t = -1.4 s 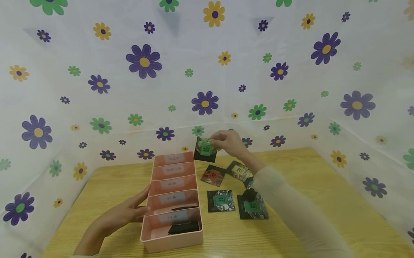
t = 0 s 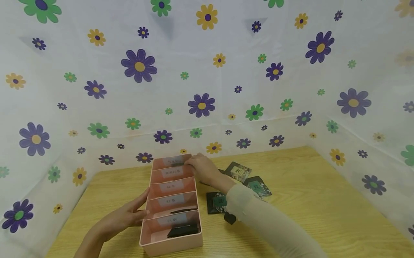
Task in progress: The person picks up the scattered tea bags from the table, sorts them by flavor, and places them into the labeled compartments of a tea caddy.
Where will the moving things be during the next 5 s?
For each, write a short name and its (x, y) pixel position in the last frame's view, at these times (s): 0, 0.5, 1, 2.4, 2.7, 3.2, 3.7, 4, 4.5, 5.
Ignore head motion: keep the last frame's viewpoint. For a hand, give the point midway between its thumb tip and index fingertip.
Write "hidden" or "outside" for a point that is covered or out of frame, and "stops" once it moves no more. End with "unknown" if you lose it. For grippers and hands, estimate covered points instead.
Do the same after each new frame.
black tea bag with teal label: (218, 203) (218, 203) (218, 203) (218, 203) (217, 202) (216, 206) (216, 205) (217, 206) (220, 201) (220, 188)
right hand: (189, 163) (188, 165) (193, 158) (222, 194) (220, 200) (220, 200) (216, 202) (218, 201) (219, 192) (220, 177)

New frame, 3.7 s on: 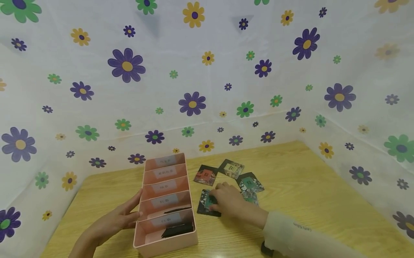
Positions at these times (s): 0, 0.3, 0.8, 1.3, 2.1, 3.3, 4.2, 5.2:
black tea bag with teal label: (210, 203) (210, 204) (213, 199) (213, 186) (196, 166) (175, 175) hidden hidden
right hand: (210, 200) (211, 199) (213, 190) (213, 175) (198, 155) (183, 172) (185, 176) (216, 162)

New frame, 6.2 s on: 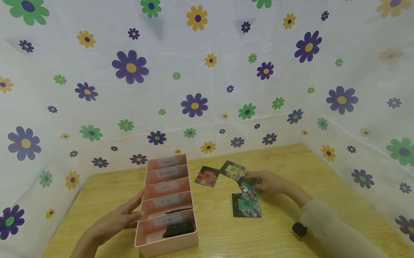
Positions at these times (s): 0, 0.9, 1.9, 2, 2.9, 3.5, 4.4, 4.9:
black tea bag with teal label: (250, 185) (253, 185) (257, 186) (258, 186) (265, 180) (260, 169) (207, 163) (183, 163)
right hand: (248, 181) (254, 184) (257, 180) (257, 175) (261, 172) (261, 160) (213, 154) (192, 156)

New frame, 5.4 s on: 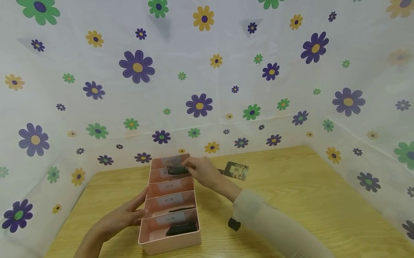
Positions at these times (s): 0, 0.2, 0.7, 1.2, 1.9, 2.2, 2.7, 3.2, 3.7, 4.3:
right hand: (186, 166) (186, 171) (189, 175) (194, 168) (236, 181) (246, 193) (247, 202) (243, 202) (243, 197) (246, 201)

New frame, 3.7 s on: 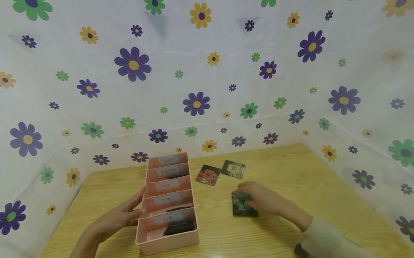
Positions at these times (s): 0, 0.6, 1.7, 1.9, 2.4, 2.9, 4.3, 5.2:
black tea bag with mint green label: (245, 204) (245, 204) (227, 178) (219, 174) (195, 167) (178, 173) (176, 188) hidden
right hand: (241, 195) (243, 200) (232, 168) (225, 165) (201, 157) (185, 165) (187, 189) (226, 159)

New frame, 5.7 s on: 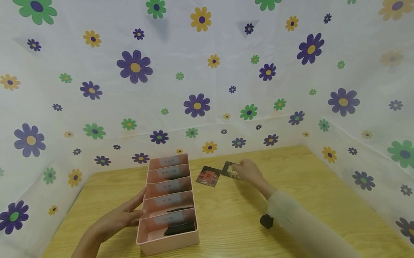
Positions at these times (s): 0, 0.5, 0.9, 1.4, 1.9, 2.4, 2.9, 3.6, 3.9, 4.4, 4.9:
black tea bag with yellow label: (232, 171) (231, 169) (232, 173) (235, 173) (236, 172) (232, 176) (223, 187) (223, 186) (228, 184) (202, 157) (178, 148)
right hand: (236, 167) (234, 171) (235, 170) (236, 168) (237, 172) (240, 165) (233, 181) (232, 184) (232, 173) (210, 150) (186, 144)

